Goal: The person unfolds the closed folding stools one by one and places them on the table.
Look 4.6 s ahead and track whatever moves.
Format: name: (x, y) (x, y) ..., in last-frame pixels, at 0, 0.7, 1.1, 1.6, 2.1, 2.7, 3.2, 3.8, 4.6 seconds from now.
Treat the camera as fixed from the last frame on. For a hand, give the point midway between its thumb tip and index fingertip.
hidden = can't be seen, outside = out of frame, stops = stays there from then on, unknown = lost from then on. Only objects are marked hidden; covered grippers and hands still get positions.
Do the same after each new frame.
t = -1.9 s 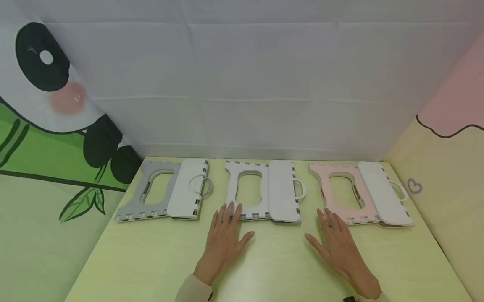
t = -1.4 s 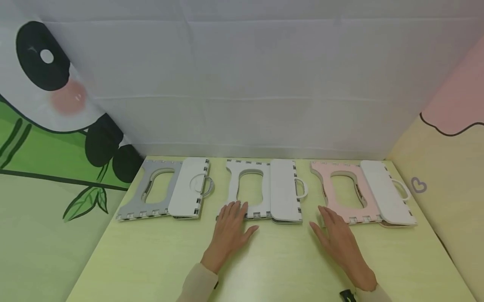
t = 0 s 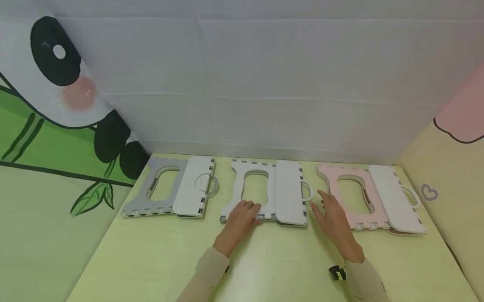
left hand: (254, 215) (254, 215) (255, 215) (256, 215) (256, 215) (256, 217) (258, 216) (261, 216) (264, 215)
right hand: (307, 197) (306, 189) (305, 188) (303, 188) (302, 189) (303, 191) (304, 188) (307, 185) (311, 178)

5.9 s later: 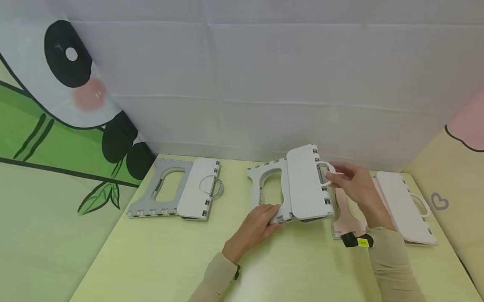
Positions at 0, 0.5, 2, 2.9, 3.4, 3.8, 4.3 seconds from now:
white and light blue-grey folding stool: (290, 186) (292, 183) (297, 177) (298, 175) (299, 174) (295, 179) (293, 179)
left hand: (274, 215) (277, 215) (282, 212) (284, 210) (286, 211) (285, 216) (285, 216)
right hand: (321, 168) (321, 163) (316, 150) (309, 144) (303, 142) (297, 146) (290, 146)

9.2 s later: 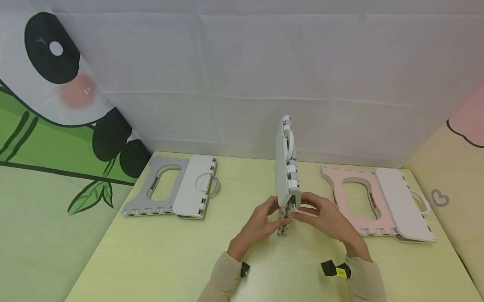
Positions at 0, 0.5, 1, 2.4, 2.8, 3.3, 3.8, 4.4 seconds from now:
left hand: (282, 209) (280, 210) (279, 211) (278, 213) (277, 213) (273, 213) stops

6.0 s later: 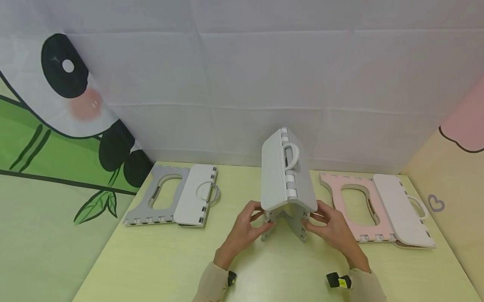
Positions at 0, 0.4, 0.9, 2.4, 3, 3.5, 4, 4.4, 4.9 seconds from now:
left hand: (264, 216) (263, 215) (261, 215) (257, 215) (257, 215) (254, 211) (249, 206) (246, 202) (248, 199)
right hand: (297, 213) (298, 211) (299, 211) (302, 211) (304, 211) (308, 209) (315, 203) (321, 197) (323, 193)

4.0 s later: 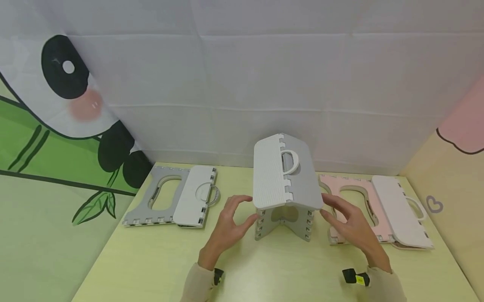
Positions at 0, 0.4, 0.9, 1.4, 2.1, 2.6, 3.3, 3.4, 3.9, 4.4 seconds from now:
left hand: (248, 207) (245, 202) (247, 199) (253, 197) (266, 199) stops
right hand: (314, 203) (320, 198) (322, 194) (314, 194) (300, 201) (299, 202) stops

